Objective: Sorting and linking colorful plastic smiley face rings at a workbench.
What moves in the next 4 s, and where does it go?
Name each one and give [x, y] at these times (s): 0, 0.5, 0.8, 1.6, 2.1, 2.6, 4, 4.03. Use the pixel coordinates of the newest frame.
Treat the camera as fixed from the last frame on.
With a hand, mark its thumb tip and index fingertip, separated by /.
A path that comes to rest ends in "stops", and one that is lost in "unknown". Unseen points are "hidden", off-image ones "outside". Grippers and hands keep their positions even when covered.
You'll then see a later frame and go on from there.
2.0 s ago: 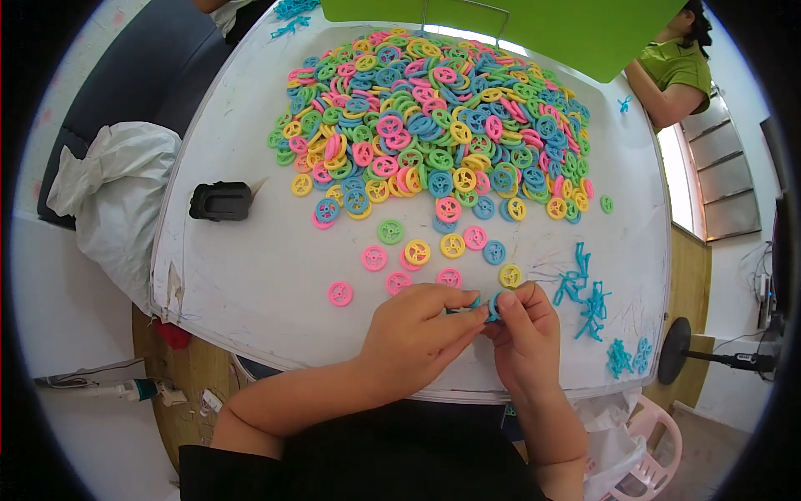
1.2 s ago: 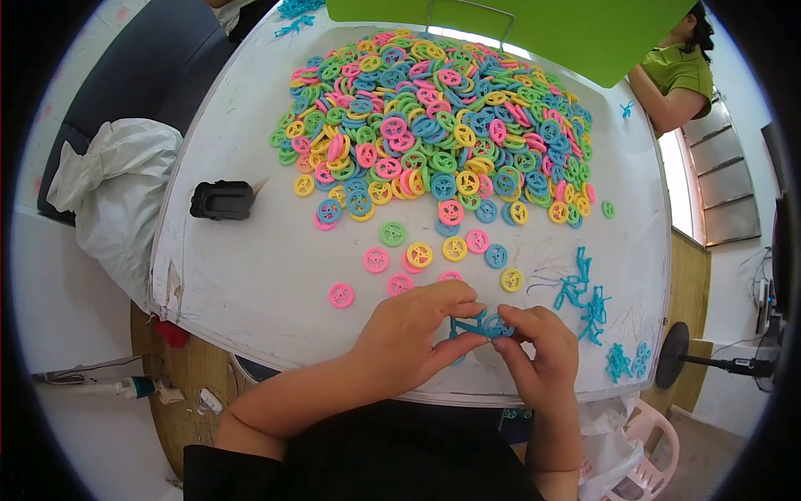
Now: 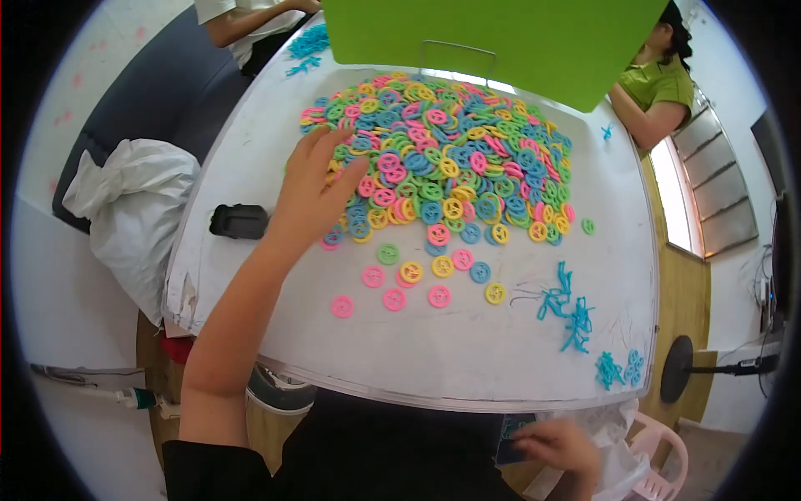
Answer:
pile of colorful plastic rings: [444, 157] [430, 148] [432, 165] [446, 187] stops
teal toy bike frame: [563, 279] [563, 279] [563, 279] [563, 279] [563, 279] [563, 273] [443, 279] [443, 280]
left hand: [361, 167]/[348, 133] [336, 116]/[320, 110] [371, 154]/[362, 144] [419, 311]/[408, 246] [443, 304]/[449, 285] [416, 266]/[423, 255] [431, 291]/[435, 270] [431, 291]/[436, 269]
right hand: [526, 444]/[517, 437] [521, 181]/[539, 149] [475, 181]/[501, 148] [444, 358]/[432, 304] [579, 279]/[580, 268] [564, 254]/[568, 255] [483, 295]/[486, 267] [484, 295]/[488, 268]

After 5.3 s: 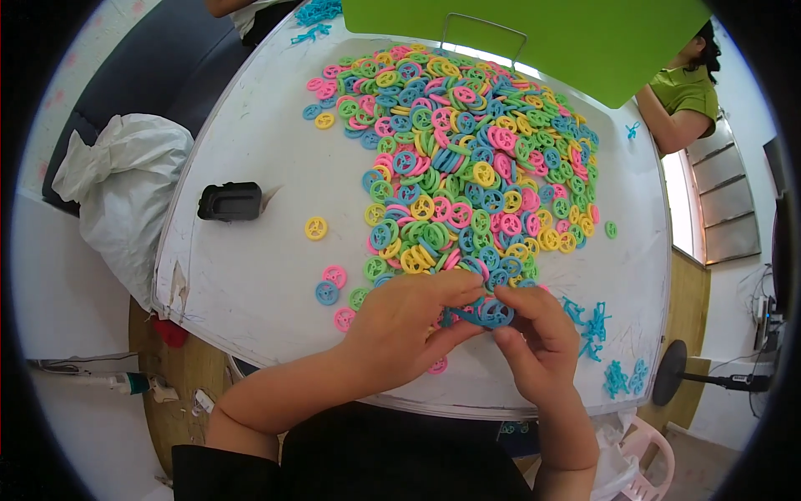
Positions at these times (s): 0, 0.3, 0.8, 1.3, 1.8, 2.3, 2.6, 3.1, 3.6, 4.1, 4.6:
teal toy bike frame: [463, 314] [463, 317] [479, 334] [458, 291] [451, 286] [463, 299] [476, 309] [479, 319] [482, 328] [480, 325] [488, 323]
blue plastic ring: [493, 312] [488, 318] [502, 323] [478, 306] [462, 312] [469, 327] [485, 335] [490, 347] [479, 343] [472, 350] hidden
blue plastic ring: hidden hidden hidden hidden hidden [525, 290] [507, 312] [496, 310] [498, 312] [499, 313] [501, 321]
left hand: [472, 335]/[474, 303] [469, 339]/[468, 300] [458, 338]/[482, 311] [448, 295]/[450, 272] [434, 285]/[441, 266] [445, 302]/[453, 282] [457, 312]/[468, 288] [462, 321]/[473, 303] [469, 334]/[474, 317] [464, 329]/[467, 314] [472, 333]/[476, 317]
right hand: [500, 322]/[502, 289] [489, 328]/[488, 293] [534, 306]/[527, 273] [503, 294]/[502, 263] [570, 272]/[571, 250] [532, 298]/[537, 280] [510, 317]/[509, 291] [504, 305]/[502, 303] [495, 310]/[493, 292] [485, 334]/[494, 285] [502, 330]/[489, 301]

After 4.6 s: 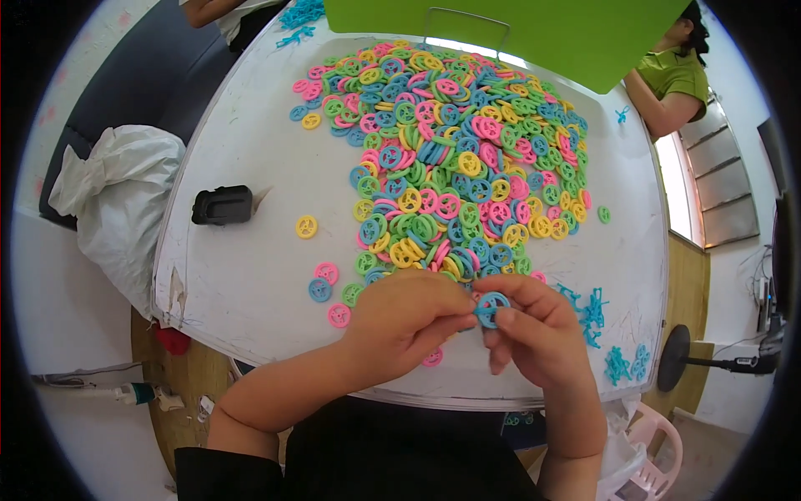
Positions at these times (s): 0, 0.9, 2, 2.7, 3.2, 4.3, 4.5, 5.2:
teal toy bike frame: [567, 296] [567, 296] hidden [409, 363] [411, 360] [455, 360] [461, 364] [448, 373]
pink plastic ring: hidden hidden hidden hidden [451, 355] [471, 364] [474, 366] [464, 378]
left hand: [465, 322]/[468, 306] [442, 305]/[457, 290] [456, 416]/[471, 388] [400, 383]/[399, 366] [402, 374]/[400, 355] [444, 380]/[453, 365] [444, 384]/[449, 369] [446, 392]/[444, 353]
right hand: [495, 318]/[480, 290] [531, 449]/[535, 446] [472, 411]/[468, 400] [494, 358]/[497, 349] [450, 380]/[448, 359] [479, 355]/[477, 359] [478, 361]/[477, 358] [463, 389]/[462, 360]

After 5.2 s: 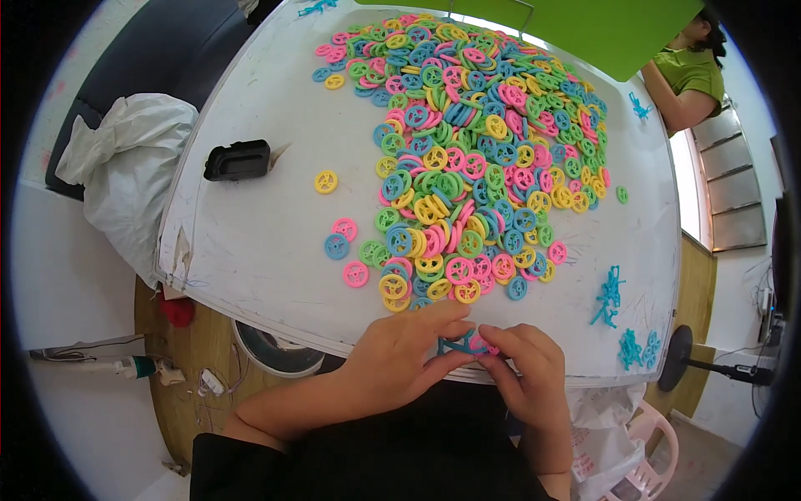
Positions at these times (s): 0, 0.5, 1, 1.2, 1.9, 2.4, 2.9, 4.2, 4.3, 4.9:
teal toy bike frame: [463, 344] [472, 347] [446, 355] [448, 346] [474, 332] [480, 344] [483, 350] [537, 426] [537, 426] hidden
pink plastic ring: [484, 346] [486, 345] [460, 366] [463, 357] [483, 349] [480, 359] [469, 367] hidden hidden hidden
pink plastic ring: [458, 271] [458, 271] [458, 270] [469, 284] [492, 325] [498, 332] [495, 339] [546, 423] [548, 424] hidden
left hand: [464, 361]/[466, 317] [442, 376]/[461, 364] [434, 358]/[446, 340] [437, 350]/[449, 333] [462, 338]/[467, 318] [465, 346]/[468, 335] [465, 353]/[468, 339] [455, 358]/[458, 328] [455, 337]/[458, 313] [468, 325]/[485, 311]
right hand: [481, 359]/[484, 326] [498, 336]/[481, 317] [476, 289]/[464, 263] [487, 298]/[473, 277] [494, 321]/[489, 319] [497, 333]/[499, 313] [484, 354]/[493, 318] [550, 429]/[546, 424] [551, 427]/[547, 423] [603, 346]/[613, 330]

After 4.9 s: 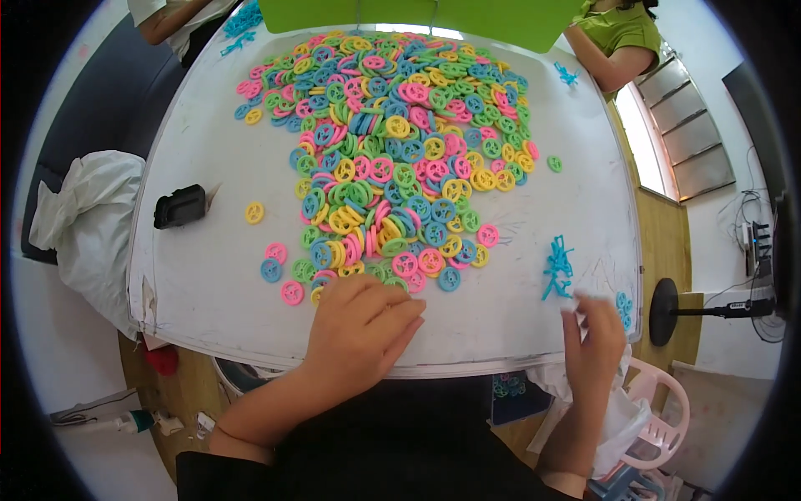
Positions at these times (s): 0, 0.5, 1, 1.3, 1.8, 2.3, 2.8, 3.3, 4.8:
teal toy bike frame: [556, 283] [521, 283] [446, 370] [421, 372] [403, 370] [388, 331] [411, 327] [419, 337] [382, 349]
green plastic ring: hidden hidden [393, 289] [393, 289] [393, 289] [407, 281] [421, 322] [426, 322] [398, 356]
bunch of teal toy bike frames: [558, 264] [516, 276] [486, 296] stops
left hand: [408, 323]/[418, 307] [400, 340]/[405, 331] [437, 392]/[435, 348] [414, 392]/[414, 361] [395, 386]/[399, 356] [382, 349]/[381, 324] [403, 342]/[405, 318] [410, 347]/[406, 321] [366, 348]/[360, 325]
right hand: [566, 320]/[573, 303] [509, 285]/[521, 257] [436, 395]/[451, 349] [420, 389]/[431, 357] [418, 377]/[411, 365] [431, 288]/[422, 271] [431, 311]/[432, 310] [439, 325]/[436, 306] [427, 303]/[415, 278]

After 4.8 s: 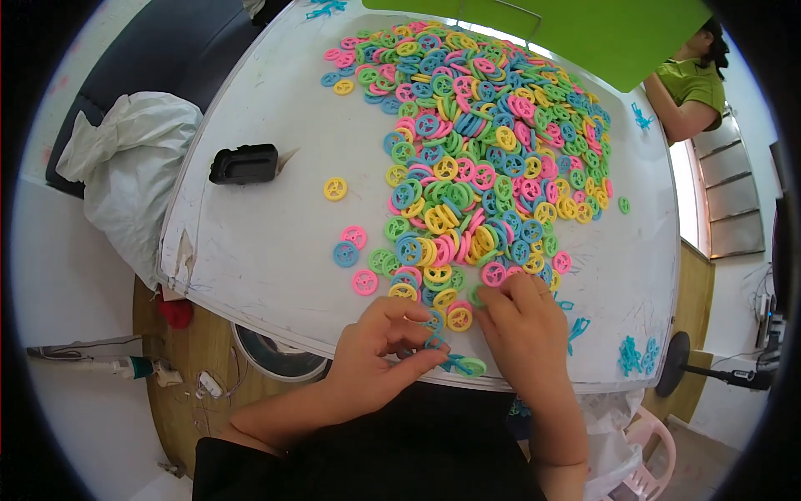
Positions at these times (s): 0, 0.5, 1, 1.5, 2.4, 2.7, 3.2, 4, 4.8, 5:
teal toy bike frame: [444, 354] [459, 347] [453, 354] [463, 352] [477, 348] [485, 351] [488, 343] [481, 348] hidden hidden
green plastic ring: [471, 366] [478, 358] [479, 364] [471, 376] [483, 369] [495, 378] [490, 375] [484, 371] hidden hidden
green plastic ring: [478, 296] [488, 297] [493, 295] [524, 312] [527, 339] [509, 339] [506, 332] [498, 346] hidden hidden
left hand: [430, 351]/[431, 328] [445, 352]/[461, 327] [454, 364]/[456, 337] [457, 360]/[456, 317] [471, 355]/[484, 324] [477, 349]/[489, 332] [480, 353]/[481, 336] [478, 354]/[475, 341] [495, 367]/[513, 347] [558, 370]/[570, 348]
right hand: [490, 314]/[487, 289] [490, 321]/[489, 300] [496, 320]/[490, 297] [509, 335]/[498, 315] [515, 346]/[521, 324] [509, 344]/[508, 331] [509, 334]/[508, 331] [490, 360]/[499, 322] [553, 438]/[552, 435] [528, 420]/[532, 413]

